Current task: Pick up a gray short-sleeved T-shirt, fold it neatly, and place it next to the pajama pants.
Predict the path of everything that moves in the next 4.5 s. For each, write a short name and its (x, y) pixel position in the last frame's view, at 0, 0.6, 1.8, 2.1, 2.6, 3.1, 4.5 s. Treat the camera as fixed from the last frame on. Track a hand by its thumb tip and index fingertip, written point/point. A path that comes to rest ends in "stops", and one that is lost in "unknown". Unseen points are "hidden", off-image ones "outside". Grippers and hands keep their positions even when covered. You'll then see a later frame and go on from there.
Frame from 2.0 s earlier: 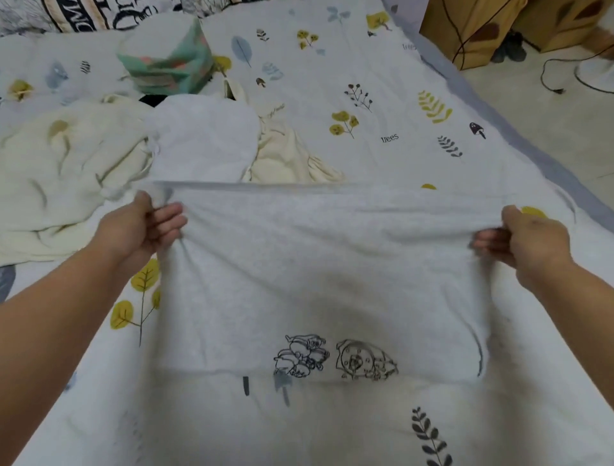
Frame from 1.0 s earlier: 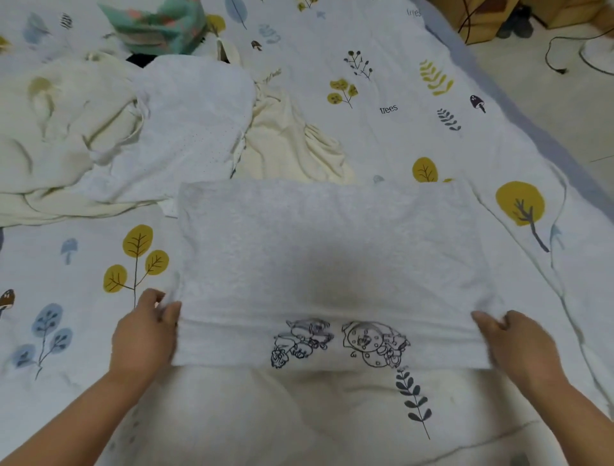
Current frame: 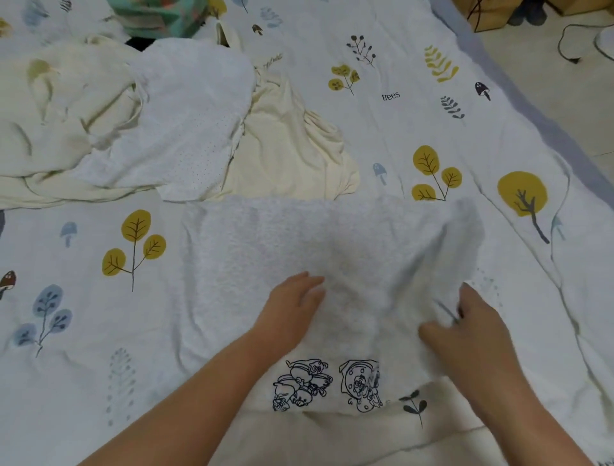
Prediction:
gray T-shirt with cartoon print: (326, 303) (259, 300) (240, 300) (231, 309) (228, 361) (213, 378) hidden
left hand: (317, 282)/(322, 268) (269, 288)/(244, 249) (217, 334)/(169, 313) (197, 356)/(159, 309) (191, 377)/(160, 352) (200, 340)/(192, 298) unknown
right hand: (425, 323)/(430, 311) (245, 411)/(236, 376) (286, 384)/(295, 340) (297, 376)/(301, 330) (306, 386)/(324, 341) (287, 331)/(289, 301) unknown

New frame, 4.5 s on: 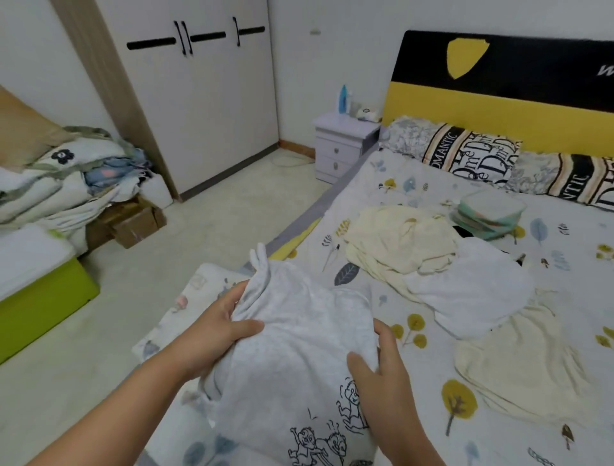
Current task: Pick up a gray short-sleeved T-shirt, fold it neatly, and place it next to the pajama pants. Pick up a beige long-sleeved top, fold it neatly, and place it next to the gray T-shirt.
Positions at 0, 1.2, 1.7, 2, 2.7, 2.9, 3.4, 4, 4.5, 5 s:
gray T-shirt with cartoon print: (299, 357) (252, 342) (236, 367) (249, 365) (245, 365) (245, 361) (231, 303) (231, 303) hidden hidden
beige long-sleeved top: (526, 365) (526, 365) (526, 365) (526, 365) (526, 365) (526, 365) (526, 365) (526, 365) (514, 372) (517, 375)
left hand: (269, 324)/(273, 283) (178, 326)/(182, 312) (197, 298)/(181, 290) (209, 280)/(206, 285) (230, 291)/(232, 272) (228, 293)/(236, 287) (310, 313)/(314, 311) (454, 372)/(455, 366) (482, 378)/(491, 355) (498, 387)/(494, 383)
right hand: (350, 351)/(355, 317) (223, 369)/(235, 355) (255, 315)/(269, 312) (274, 291)/(280, 293) (247, 305)/(259, 285) (260, 311)/(262, 301) (347, 338)/(344, 331) (546, 430)/(532, 416) (544, 413)/(544, 384) (517, 402)/(511, 389)

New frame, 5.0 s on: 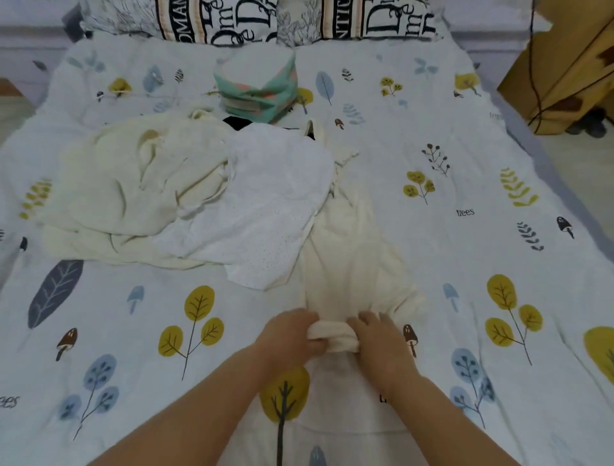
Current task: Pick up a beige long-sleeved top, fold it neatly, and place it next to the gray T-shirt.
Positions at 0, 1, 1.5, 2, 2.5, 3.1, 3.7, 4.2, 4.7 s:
beige long-sleeved top: (355, 274) (344, 160) hidden hidden hidden hidden hidden hidden outside

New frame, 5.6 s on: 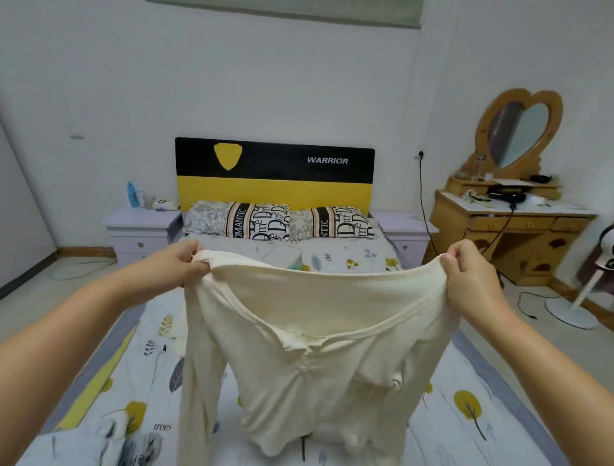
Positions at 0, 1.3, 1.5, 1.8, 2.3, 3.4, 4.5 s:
beige long-sleeved top: (317, 365) (296, 433) (291, 427) (292, 429) (297, 441) (298, 465) (304, 431)
left hand: (209, 269)/(205, 269) (244, 361)/(241, 371) (246, 353)/(244, 361) (255, 340)/(250, 342) (253, 386)/(244, 387) outside (295, 433)/(303, 432)
right hand: (446, 251)/(442, 262) (357, 379)/(351, 372) (348, 364)/(345, 359) (340, 349)/(343, 343) (352, 399)/(355, 398) outside (285, 436)/(282, 434)

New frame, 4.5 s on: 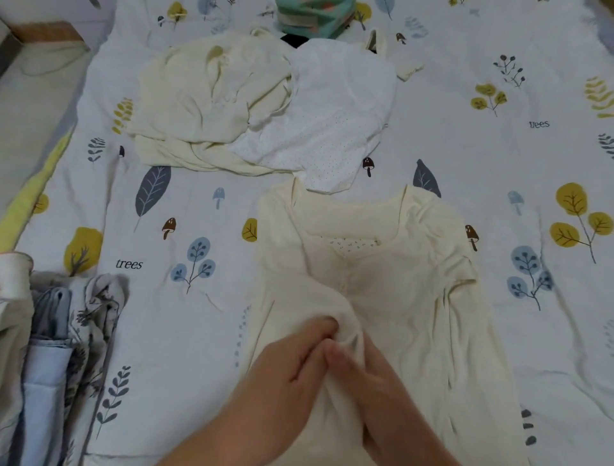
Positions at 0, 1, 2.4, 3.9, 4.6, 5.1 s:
beige long-sleeved top: (360, 331) (350, 326) (355, 338) (345, 353) (344, 344) (343, 340)
left hand: (338, 335)/(357, 336) (268, 199)/(268, 207) (352, 318)/(350, 275) (339, 338)/(327, 366) (299, 382)/(304, 383) (287, 377)/(282, 392)
right hand: (312, 349)/(307, 319) (432, 378)/(428, 382) (406, 414)/(404, 395) (444, 412)/(428, 414) (403, 289)/(393, 286) (452, 195)/(451, 195)

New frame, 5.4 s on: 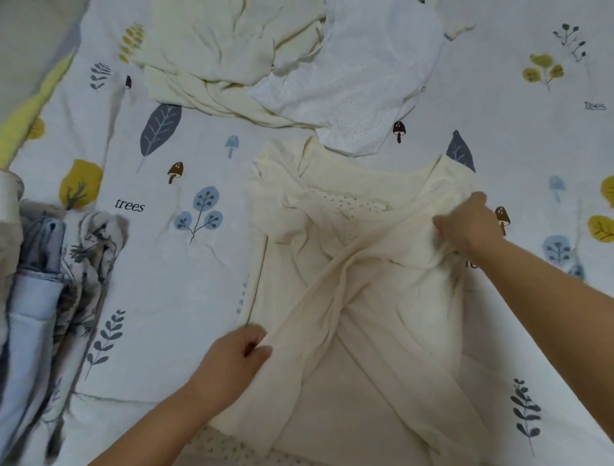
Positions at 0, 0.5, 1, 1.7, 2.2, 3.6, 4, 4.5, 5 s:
beige long-sleeved top: (353, 307) (352, 310) (350, 312) (346, 319) (357, 297) (356, 290) (361, 279) (363, 281) (355, 279)
left hand: (269, 343)/(259, 359) (294, 324)/(286, 317) (302, 334)/(303, 295) (161, 384)/(255, 349) (242, 334)/(267, 335) (262, 232)/(243, 222) (259, 180)/(251, 174) (323, 242)/(312, 208) (306, 271)/(307, 240)
right hand: (439, 215)/(472, 202) (411, 266)/(413, 247) (367, 341)/(370, 305) outside/(432, 406) (464, 380)/(440, 376) (449, 260)/(493, 247) (495, 226)/(503, 229) (440, 250)/(463, 221) (431, 284)/(434, 272)

